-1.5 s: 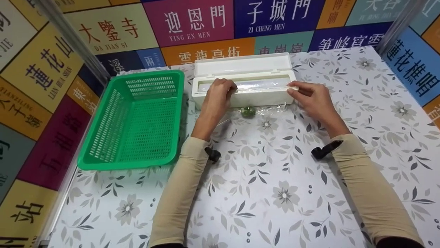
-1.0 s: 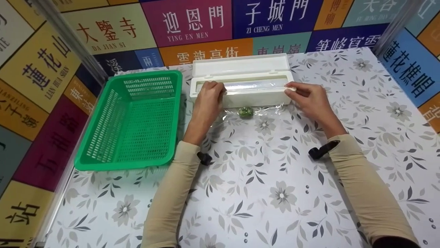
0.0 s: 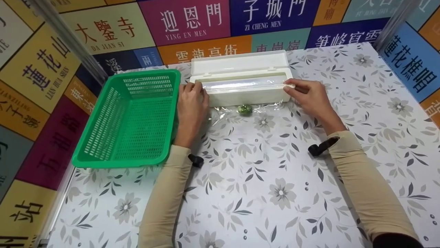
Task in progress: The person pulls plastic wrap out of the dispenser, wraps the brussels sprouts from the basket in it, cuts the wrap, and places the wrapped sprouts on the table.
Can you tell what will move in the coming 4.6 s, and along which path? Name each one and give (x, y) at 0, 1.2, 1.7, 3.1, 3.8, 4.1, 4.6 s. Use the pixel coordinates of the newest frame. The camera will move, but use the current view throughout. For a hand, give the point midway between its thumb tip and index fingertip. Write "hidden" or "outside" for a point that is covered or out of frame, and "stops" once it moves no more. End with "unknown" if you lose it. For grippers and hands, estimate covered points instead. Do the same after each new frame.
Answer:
left hand: (208, 86) (207, 89) (207, 92) (219, 104) (216, 104) (215, 106) (217, 116)
right hand: (289, 83) (290, 78) (289, 85) (292, 88) (292, 90) (292, 100) (288, 113)

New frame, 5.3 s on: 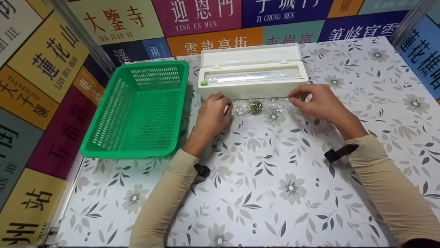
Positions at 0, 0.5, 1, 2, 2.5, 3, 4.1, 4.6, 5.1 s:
brussels sprout: (255, 107) (256, 106) (254, 120) (249, 140) (252, 141) (252, 142) (253, 144) stops
sheet of clear plastic wrap: (258, 108) (256, 107) (260, 124) (248, 141) (251, 133) (250, 129) (253, 123) (253, 125) (255, 130)
left hand: (236, 103) (257, 104) (258, 118) (254, 138) (256, 140) (257, 139) (256, 134) (256, 130) (256, 126)
right hand: (293, 97) (266, 105) (265, 114) (260, 145) (262, 142) (260, 139) (264, 132) stops

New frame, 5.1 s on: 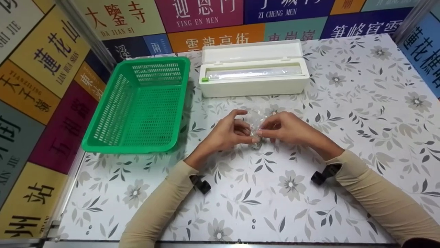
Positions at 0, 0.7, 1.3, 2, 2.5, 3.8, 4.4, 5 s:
brussels sprout: (255, 141) (253, 140) (253, 136) stops
sheet of clear plastic wrap: (255, 127) (255, 121) (256, 119) (256, 121) (254, 125) (253, 136) stops

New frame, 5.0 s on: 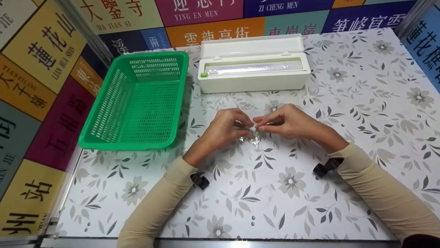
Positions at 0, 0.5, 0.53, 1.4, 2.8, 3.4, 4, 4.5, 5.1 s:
sheet of clear plastic wrap: (254, 135) (255, 134) (255, 134) (256, 132) (254, 126) (257, 133) (255, 135) (261, 135) (259, 137)
right hand: (262, 127) (264, 124) (264, 124) (264, 128) (264, 126) (265, 129) (266, 132) (270, 130) (269, 133)

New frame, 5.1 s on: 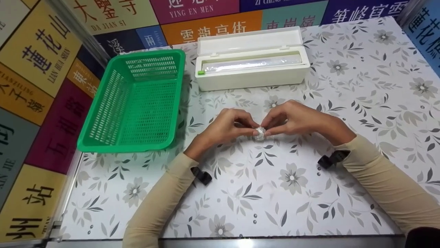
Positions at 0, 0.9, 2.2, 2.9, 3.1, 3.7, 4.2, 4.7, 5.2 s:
brussels sprout: (259, 134) (259, 135) (255, 126) (257, 127) (257, 126) (255, 119) (258, 127) (260, 128) (261, 131)
sheet of clear plastic wrap: (259, 134) (259, 135) (255, 126) (257, 127) (257, 126) (255, 119) (258, 127) (260, 128) (261, 131)
left hand: (263, 129) (262, 129) (260, 123) (259, 122) (259, 121) (259, 117) (261, 122) stops
right hand: (269, 130) (269, 129) (263, 120) (263, 124) (263, 124) (263, 118) (265, 125) stops

